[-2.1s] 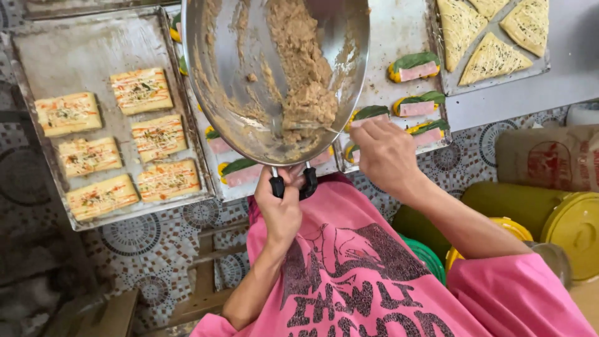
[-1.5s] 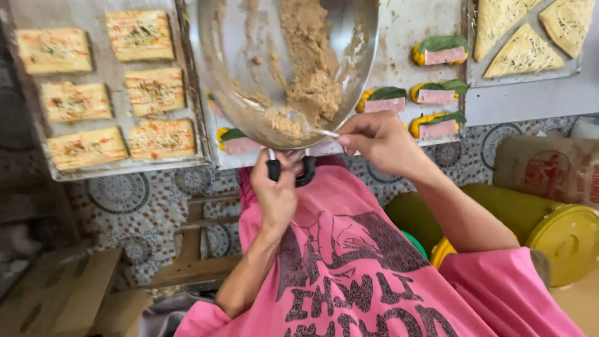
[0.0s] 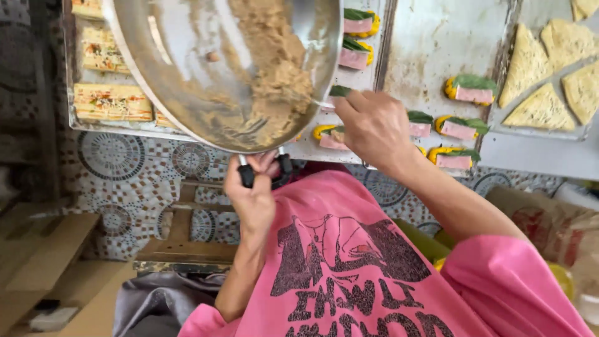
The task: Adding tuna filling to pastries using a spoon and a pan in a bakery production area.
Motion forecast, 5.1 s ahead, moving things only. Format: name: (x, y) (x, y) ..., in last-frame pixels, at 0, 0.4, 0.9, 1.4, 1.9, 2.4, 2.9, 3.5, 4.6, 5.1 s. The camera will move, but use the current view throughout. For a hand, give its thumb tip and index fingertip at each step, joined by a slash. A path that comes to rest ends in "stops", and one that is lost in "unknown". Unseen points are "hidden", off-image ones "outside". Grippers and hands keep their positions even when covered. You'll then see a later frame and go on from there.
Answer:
steel pan with black handle: (227, 54) (277, 75) (323, 105) (244, 166) (223, 180) (258, 126) (264, 83) (231, 125) (295, 64) (276, 51)
metal spoon: (314, 101) (351, 114) (363, 158) (389, 94) (371, 100) (332, 137) (382, 89) (379, 48) (356, 113) (399, 48)
left hand: (266, 173)/(263, 169) (315, 175)/(315, 176) (363, 190)/(365, 190) (322, 225)/(312, 225) (306, 239)/(296, 247) (329, 202)/(327, 203) (328, 174)/(327, 173) (320, 204)/(314, 205) (343, 162)/(345, 160) (347, 158)/(346, 148)
right hand: (351, 107)/(347, 115) (394, 122)/(387, 128) (392, 157)/(390, 156) (407, 106)/(404, 104) (394, 110)/(387, 107) (360, 139)/(355, 143) (409, 100)/(405, 93) (398, 60)/(397, 61) (385, 109)/(380, 111) (424, 56)/(415, 62)

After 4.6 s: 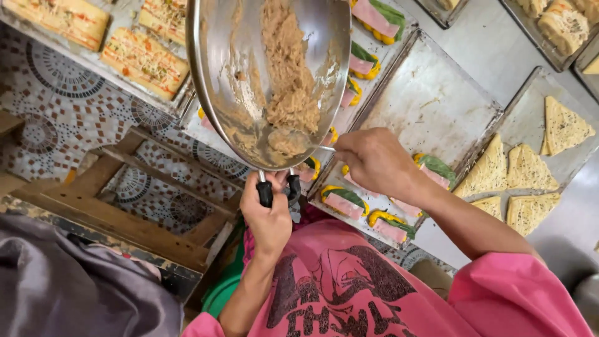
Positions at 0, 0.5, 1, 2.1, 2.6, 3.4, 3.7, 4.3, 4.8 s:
steel pan with black handle: (270, 67) (253, 44) (200, 51) outside outside outside outside outside outside
metal spoon: (312, 146) (378, 104) (386, 70) (339, 74) (408, 31) (283, 64) (251, 75) outside outside
left hand: (276, 189)/(278, 188) (281, 187)/(282, 178) (255, 200)/(249, 200) (268, 134)/(269, 128) (230, 122)/(227, 116) (239, 136)/(239, 132) (235, 126)/(237, 121) (156, 93)/(141, 94) (173, 117)/(165, 108)
right hand: (340, 156)/(335, 156) (397, 123)/(387, 125) (398, 90)/(395, 91) (358, 89)/(360, 94) (419, 47)/(419, 59) (315, 80)/(311, 89) (277, 90)/(276, 92) outside outside/(320, 2)

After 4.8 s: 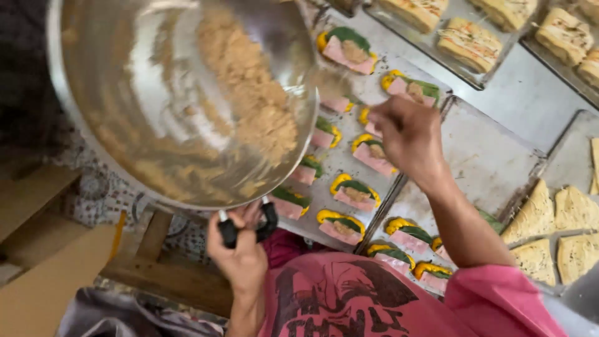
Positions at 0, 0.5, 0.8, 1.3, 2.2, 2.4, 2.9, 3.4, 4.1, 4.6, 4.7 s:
steel pan with black handle: (185, 92) (240, 102) (261, 97) (169, 99) (219, 112) (233, 108) (160, 123) (139, 131) (227, 176) (126, 228) (116, 224)
metal spoon: (354, 97) (319, 161) (297, 180) (382, 103) (322, 154) (304, 176) (370, 134) (321, 157) (274, 217) (316, 174) (322, 168)
left hand: (246, 228)/(241, 224) (271, 227)/(271, 228) (277, 223)/(277, 223) (235, 222)/(226, 228) (255, 238)/(251, 239) (262, 229)/(261, 233) (230, 234)/(218, 238) (221, 249)/(212, 252) (261, 277)/(259, 280) (209, 285)/(200, 307) (202, 282)/(191, 309)
right hand: (377, 112)/(370, 118) (356, 184)/(355, 185) (323, 189)/(322, 189) (393, 130)/(395, 131) (365, 163)/(363, 174) (334, 183)/(335, 189) (381, 159)/(383, 155) (343, 172)/(340, 170) (299, 220)/(295, 221) (335, 192)/(337, 186) (337, 182)/(340, 183)

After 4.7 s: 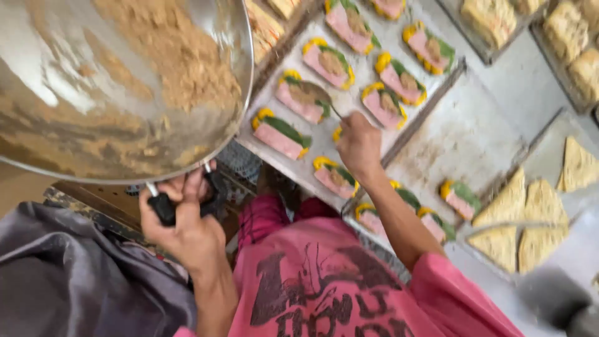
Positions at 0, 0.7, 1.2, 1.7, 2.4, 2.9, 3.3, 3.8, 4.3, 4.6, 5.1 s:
steel pan with black handle: (108, 66) (194, 101) (196, 126) (111, 138) (348, 194) (433, 197) (504, 226) (537, 266) (455, 289) (422, 285) (392, 301)
metal spoon: (330, 106) (319, 134) (309, 162) (316, 145) (386, 199) (470, 238) (491, 265) (499, 286) (475, 274) (436, 290) (509, 278)
left hand: (195, 175)/(179, 199) (241, 221)/(238, 222) (239, 221)/(239, 222) (195, 225)/(182, 239) (333, 303)/(330, 309) (354, 305)/(360, 310) (434, 312)/(437, 316) (496, 335)/outside outside outside outside
right hand: (343, 124)/(346, 125) (345, 138)/(336, 138) (335, 175)/(329, 170) (327, 162)/(328, 162) (406, 214)/(403, 213) (509, 257)/(488, 252) (515, 294)/(504, 293) (513, 296)/(514, 297) (488, 280)/(490, 280) (456, 293)/(455, 293) (512, 295)/(514, 292)

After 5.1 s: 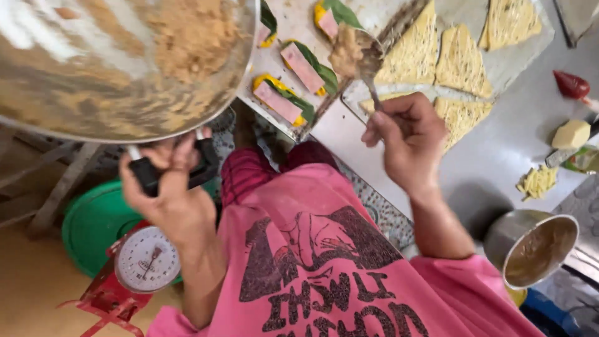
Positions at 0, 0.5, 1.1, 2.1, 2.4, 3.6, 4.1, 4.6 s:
steel pan with black handle: (112, 45) (100, 38) (206, 39) (236, 59) (137, 107) (165, 68) (272, 0) outside
metal spoon: (371, 86) (331, 84) (286, 101) (284, 144) (341, 125) (281, 90) (303, 98) (352, 35)
left hand: (181, 151)/(161, 166) (186, 162)/(171, 170) (244, 170)/(241, 173) (257, 181)/(257, 182) (207, 195)/(191, 199) (230, 193)/(223, 196) (283, 148)/(283, 146) (290, 140)/(289, 139)
right hand: (375, 116)/(378, 110) (345, 102)/(343, 103) (312, 106)/(311, 112) (310, 146)/(308, 145) (354, 150)/(358, 145) (317, 102)/(310, 108) (331, 106)/(330, 111) (395, 45)/(389, 61)

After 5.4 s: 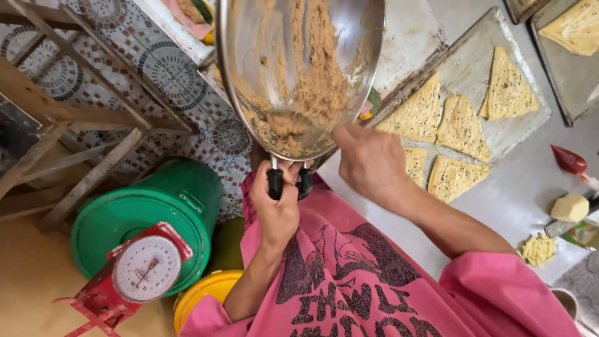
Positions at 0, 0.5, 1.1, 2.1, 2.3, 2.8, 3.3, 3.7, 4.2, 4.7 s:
steel pan with black handle: (299, 62) (262, 67) (195, 70) (226, 75) (199, 60) (77, 20) outside (123, 33) (99, 82) outside
metal spoon: (316, 128) (357, 142) (397, 96) (255, 155) (254, 136) (319, 65) (254, 67) (226, 100) (239, 126) (255, 95)
left hand: (292, 181)/(292, 179) (278, 186)/(271, 183) (235, 180)/(211, 182) (240, 194)/(238, 194) (221, 185)/(218, 180) (139, 132)/(112, 160) (128, 132)/(112, 135) (164, 162)/(154, 161) (159, 193)/(145, 194) (47, 146)/(9, 141)
right hand: (350, 147)/(344, 152) (378, 149)/(375, 146) (407, 121)/(399, 123) (282, 166)/(279, 166) (281, 148)/(274, 146) (328, 91)/(326, 87) (281, 86)/(271, 81) (258, 117)/(260, 124) (264, 154)/(258, 139) (265, 120)/(263, 118)

